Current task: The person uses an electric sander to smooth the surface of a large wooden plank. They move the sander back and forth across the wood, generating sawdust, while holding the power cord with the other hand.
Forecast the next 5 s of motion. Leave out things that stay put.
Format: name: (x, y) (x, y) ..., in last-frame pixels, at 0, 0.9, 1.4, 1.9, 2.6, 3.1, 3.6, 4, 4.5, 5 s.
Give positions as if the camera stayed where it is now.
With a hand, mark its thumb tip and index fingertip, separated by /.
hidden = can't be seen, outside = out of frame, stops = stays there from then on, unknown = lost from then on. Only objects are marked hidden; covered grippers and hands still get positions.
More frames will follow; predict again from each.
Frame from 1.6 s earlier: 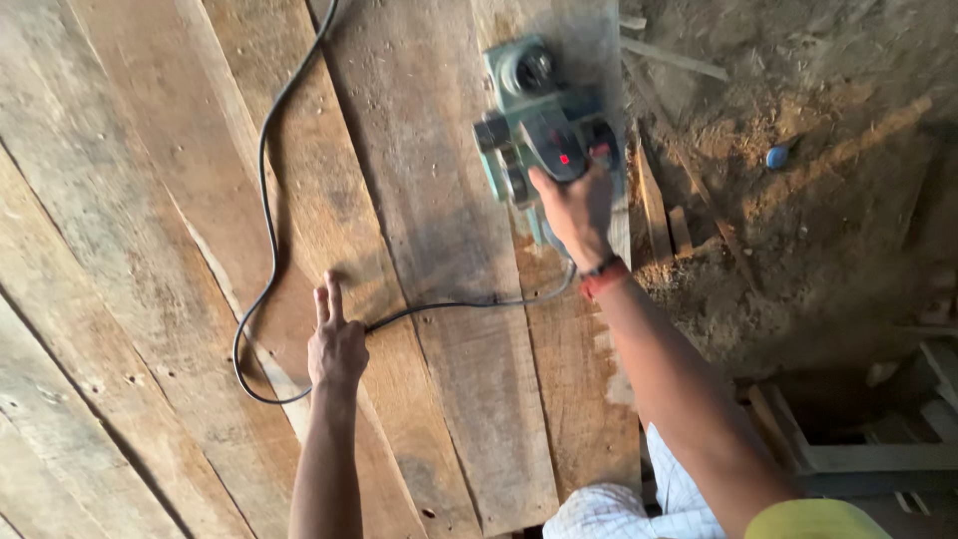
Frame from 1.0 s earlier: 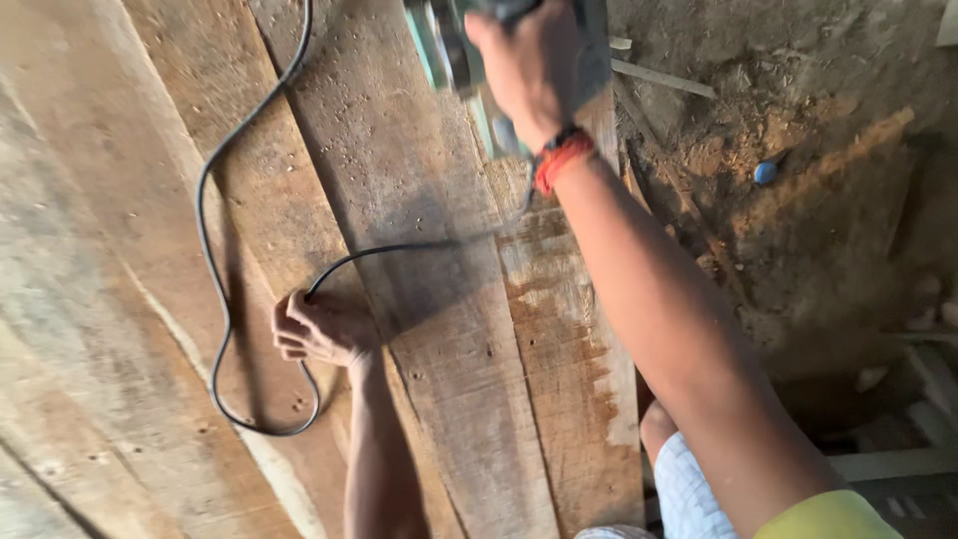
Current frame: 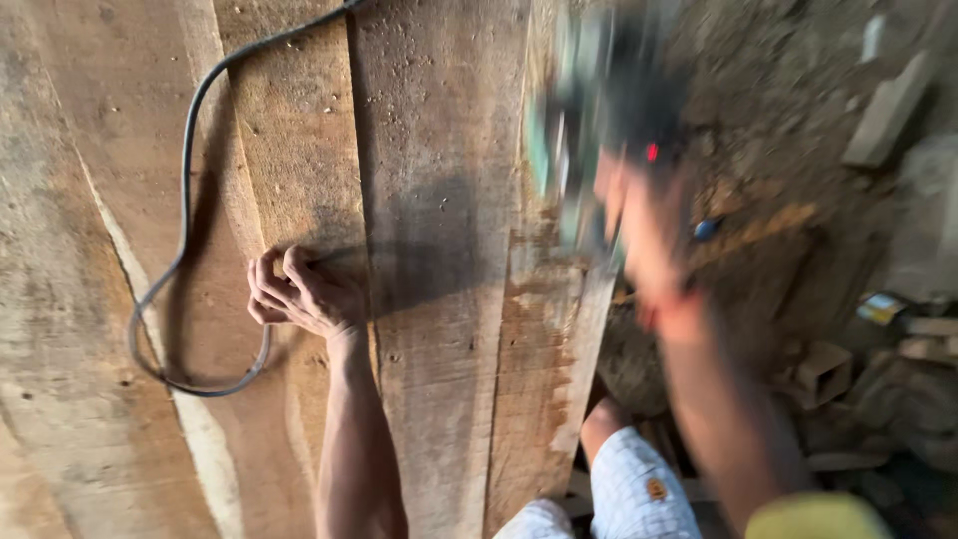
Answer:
green electric sander: (602, 123) (590, 71) (614, 175) (631, 250) (561, 447) (580, 277) (613, 273) (577, 416) (589, 203) (629, 297)
black power cord: (202, 392) (193, 401) (213, 379) (209, 426) (173, 444) (171, 434) (166, 440) (158, 418) (148, 416) (152, 431)
left hand: (306, 254)/(294, 244) (314, 272)/(302, 264) (322, 266)/(297, 265) (305, 294)/(298, 288) (295, 386)/(266, 372) (309, 371)/(273, 366) (302, 380)/(264, 368) (312, 366)/(278, 351) (302, 368)/(271, 360) (258, 398)/(232, 386)
right hand: (628, 156)/(627, 146) (624, 6)/(634, 18) unknown

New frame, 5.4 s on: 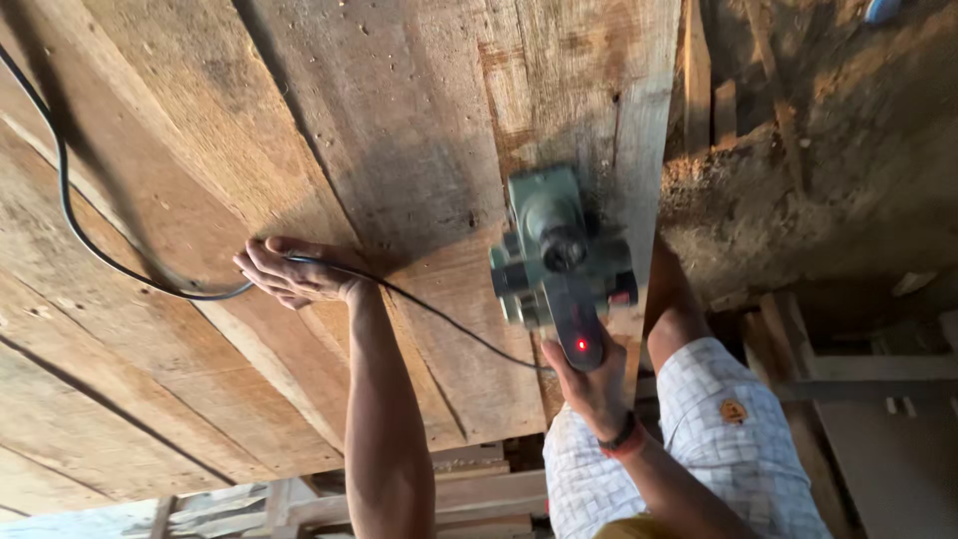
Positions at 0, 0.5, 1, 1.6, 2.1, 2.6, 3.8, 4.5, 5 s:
green electric sander: (561, 266) outside (542, 9) (597, 199) outside outside outside (606, 169) outside
black power cord: (180, 293) (186, 286) (200, 297) (175, 276) (183, 283) (187, 287) (201, 309) (190, 306) (197, 295)
left hand: (272, 239)/(257, 237) (291, 240)/(266, 234) (292, 237)/(266, 242) (276, 187)/(240, 189) (277, 186)/(244, 194) (276, 188)/(249, 195) (278, 219)/(251, 216) (277, 206)/(248, 217) (287, 204)/(250, 214)
right hand: (549, 331)/(560, 312) (484, 74)/(508, 77) outside (574, 267)/(584, 260) outside (663, 77)/(676, 73) outside (592, 241)/(601, 242) outside

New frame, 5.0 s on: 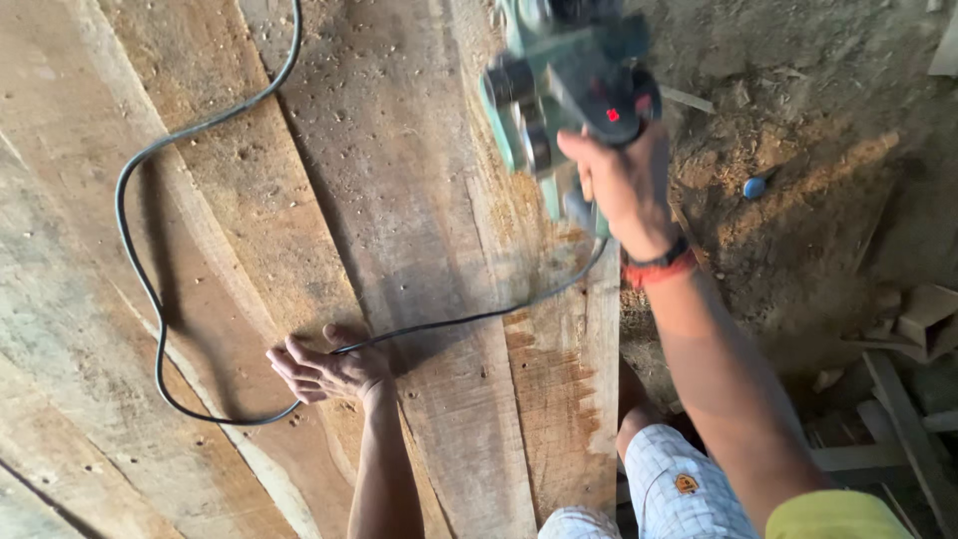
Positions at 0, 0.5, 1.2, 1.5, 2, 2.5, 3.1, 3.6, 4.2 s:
green electric sander: (566, 97) (569, 127) (620, 351) (633, 387) (643, 348) (669, 333) (683, 321) (684, 340) (673, 525)
black power cord: (232, 421) (221, 424) (248, 450) (300, 401) (326, 382) (505, 414) (506, 421) (477, 398) (459, 495)
left hand: (326, 330)/(287, 341) (314, 330)/(273, 342) (329, 343)/(286, 339) (409, 369)/(384, 362) (410, 377)/(385, 363) (436, 380)/(415, 368) (436, 396)/(411, 382) (425, 380)/(399, 368) (435, 432)/(400, 411)
right hand: (564, 138)/(579, 146) (594, 66)/(591, 94) (637, 397)/(642, 390) (651, 428)/(657, 425) (657, 339)/(664, 344) (680, 322)/(688, 319) (681, 302)/(693, 306) (691, 299)/(698, 313) outside

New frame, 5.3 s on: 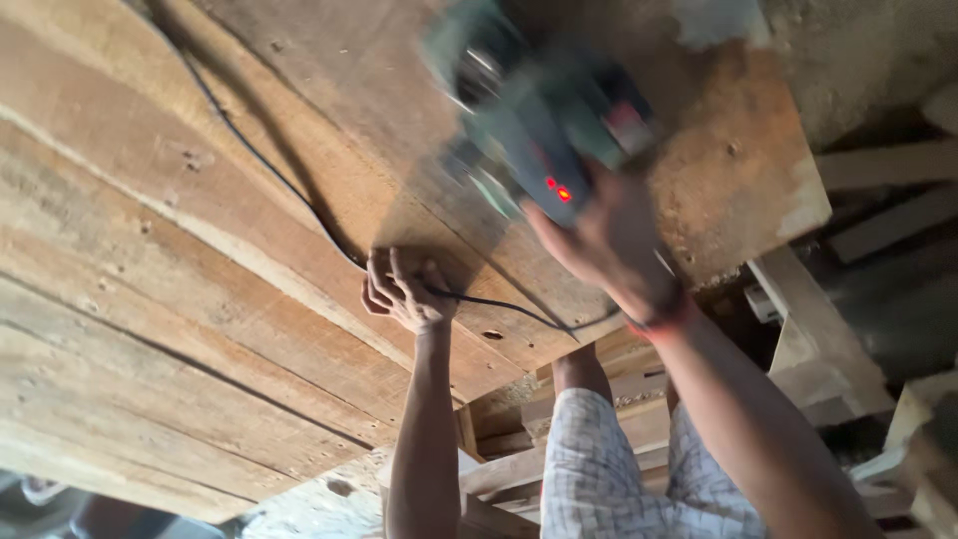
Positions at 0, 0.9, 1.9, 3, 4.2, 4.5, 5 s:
green electric sander: (536, 112) (663, 307) (706, 334) (597, 199) (646, 294) (662, 265) (635, 263)
black power cord: (326, 228) (320, 214) (357, 232) (348, 236) (370, 245) (391, 250) (390, 256)
left hand: (426, 258)/(390, 243) (438, 290)/(402, 280) (461, 309)/(432, 302) (456, 310)/(432, 304) (480, 322)/(471, 316) (487, 320)/(482, 314) (480, 325)/(458, 319)
right hand: (526, 203)/(542, 157) (665, 378)/(683, 367) (687, 377)/(708, 342) (558, 283)/(579, 253) (651, 364)/(665, 353) (641, 333)/(656, 313) (607, 336)/(619, 282)

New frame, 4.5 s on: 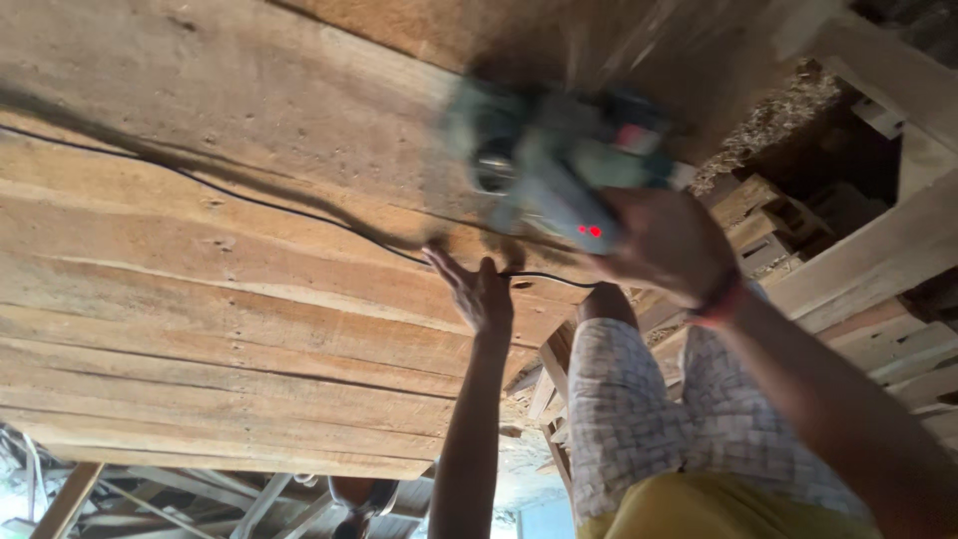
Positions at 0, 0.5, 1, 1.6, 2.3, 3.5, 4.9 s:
green electric sander: (566, 162) (551, 168) (652, 214) (431, 126) (654, 181) (473, 40) (537, 100)
black power cord: (374, 241) (370, 248) (367, 258) (341, 251) (352, 275) (368, 304) (397, 277)
left hand: (491, 264)/(483, 261) (488, 271)/(463, 274) (495, 276)/(463, 286) (483, 275)/(456, 271) (480, 282)/(448, 292) (466, 272)/(405, 281) (496, 255)/(478, 248)
right hand: (567, 243)/(581, 214) (551, 254)/(537, 197) (674, 279)/(688, 262) (448, 219)/(455, 187) (661, 252)/(671, 229) (553, 83)/outside (558, 155)/(550, 41)

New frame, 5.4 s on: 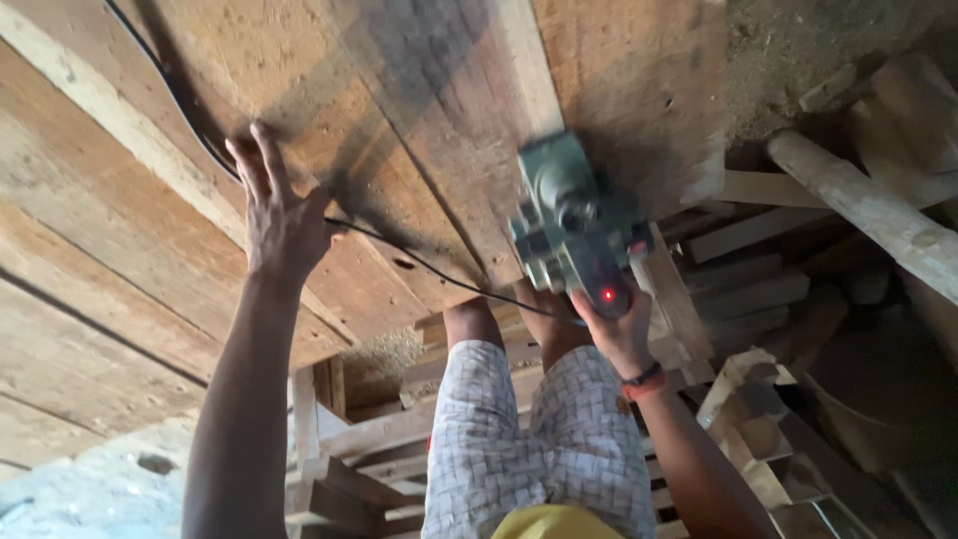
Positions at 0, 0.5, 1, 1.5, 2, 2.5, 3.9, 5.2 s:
green electric sander: (576, 225) (545, 85) (422, 22) (535, 208) outside (474, 14) outside outside
black power cord: (207, 147) (207, 156) (184, 155) (179, 132) (196, 132) (165, 134) (6, 127) outside
left hand: (346, 210)/(347, 165) (351, 228)/(353, 196) (344, 235)/(332, 193) (349, 231)/(321, 198) (325, 208)/(318, 211) (349, 236)/(297, 192) (188, 144)/(104, 145) (101, 108)/(49, 101)
right hand: (577, 287)/(591, 274) (540, 177)/(558, 168) (443, 12)/outside (531, 287)/(547, 272) outside (467, 78)/outside outside outside

